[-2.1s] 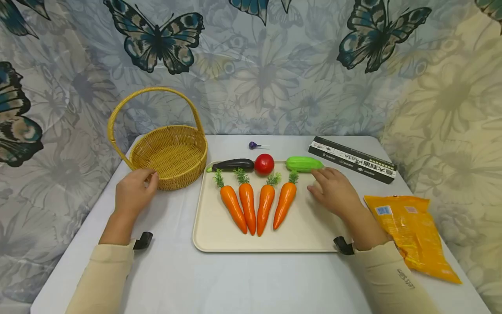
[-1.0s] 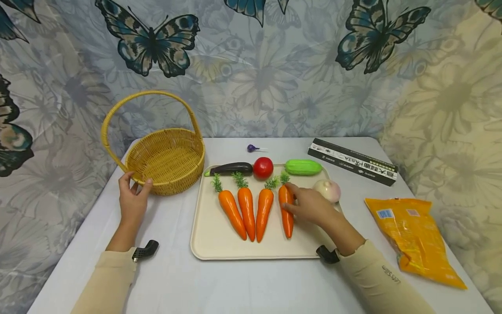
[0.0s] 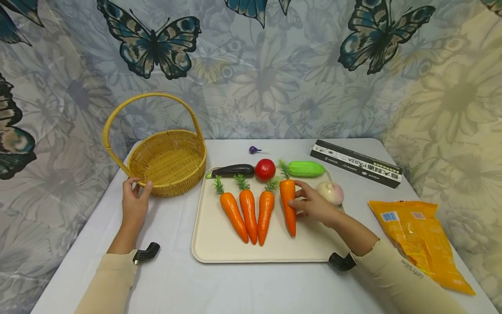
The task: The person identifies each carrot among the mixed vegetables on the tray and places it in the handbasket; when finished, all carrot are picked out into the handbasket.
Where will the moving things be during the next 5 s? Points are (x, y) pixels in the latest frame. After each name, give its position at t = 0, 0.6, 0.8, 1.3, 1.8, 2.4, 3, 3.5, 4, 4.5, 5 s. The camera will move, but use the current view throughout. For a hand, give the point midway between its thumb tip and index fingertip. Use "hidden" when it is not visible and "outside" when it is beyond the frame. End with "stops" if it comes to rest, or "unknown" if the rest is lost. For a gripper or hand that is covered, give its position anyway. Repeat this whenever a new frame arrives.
orange carrot with green leaves: (289, 203) (275, 188) (266, 185) (246, 179) (224, 173) (193, 166) (170, 158) (163, 160) (161, 166) (162, 173) (165, 173)
right hand: (297, 192) (282, 180) (274, 178) (252, 174) (229, 166) (199, 158) (175, 152) (167, 153) (166, 163) (167, 163) (181, 157)

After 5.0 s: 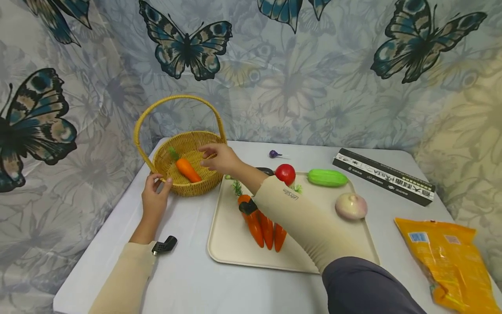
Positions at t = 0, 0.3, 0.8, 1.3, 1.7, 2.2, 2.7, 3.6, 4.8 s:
orange carrot with green leaves: (280, 234) (280, 234) (280, 234) (280, 234) (286, 225) (284, 224) (289, 225) (270, 196) (226, 165)
right hand: (205, 157) (225, 164) (262, 179) (287, 199) (296, 209) (291, 210) (295, 213) (276, 187) (231, 158)

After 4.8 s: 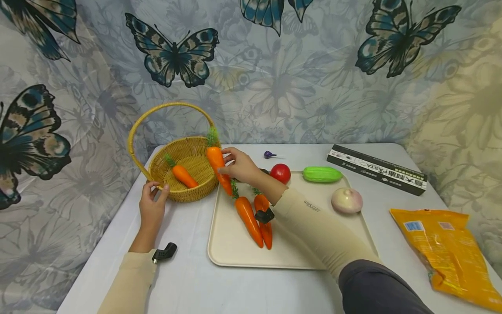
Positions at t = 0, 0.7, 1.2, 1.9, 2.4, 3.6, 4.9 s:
orange carrot with green leaves: (219, 167) (194, 153) (190, 161) (190, 165) (194, 169) stops
right hand: (225, 161) (198, 147) (195, 155) (197, 161) (197, 163) (240, 172) (271, 208)

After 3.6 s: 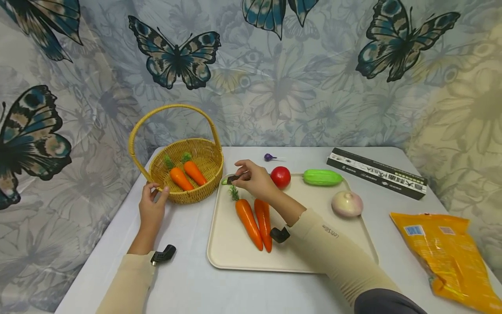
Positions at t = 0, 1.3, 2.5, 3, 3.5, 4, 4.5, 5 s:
orange carrot with green leaves: (264, 221) (264, 220) (256, 199) (244, 189) (235, 177) (219, 167) (212, 152) (201, 149)
right hand: (240, 174) (271, 210) (263, 195) (251, 185) (240, 173) (224, 163) (217, 148) (207, 145)

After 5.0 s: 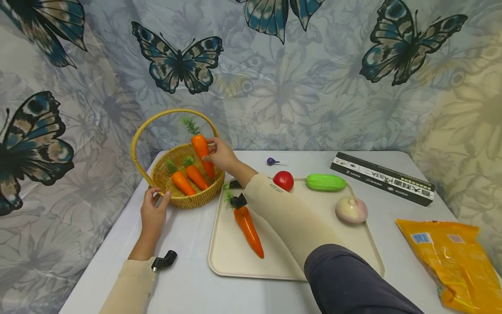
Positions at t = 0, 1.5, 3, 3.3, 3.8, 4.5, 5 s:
orange carrot with green leaves: (203, 154) (204, 169) stops
orange carrot with green leaves: (248, 229) (248, 229) (248, 229) (248, 229) (248, 227) (247, 230) (239, 246)
right hand: (209, 149) (212, 160) (252, 198) (252, 210) (252, 218) (250, 222) (246, 225)

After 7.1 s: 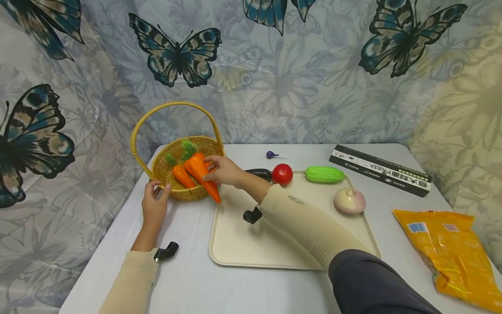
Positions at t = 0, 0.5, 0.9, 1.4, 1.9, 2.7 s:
orange carrot with green leaves: (203, 174) (194, 160) (186, 157) (188, 164) (187, 170) (188, 171)
right hand: (208, 170) (199, 153) (189, 150) (194, 159) (193, 161) (219, 160)

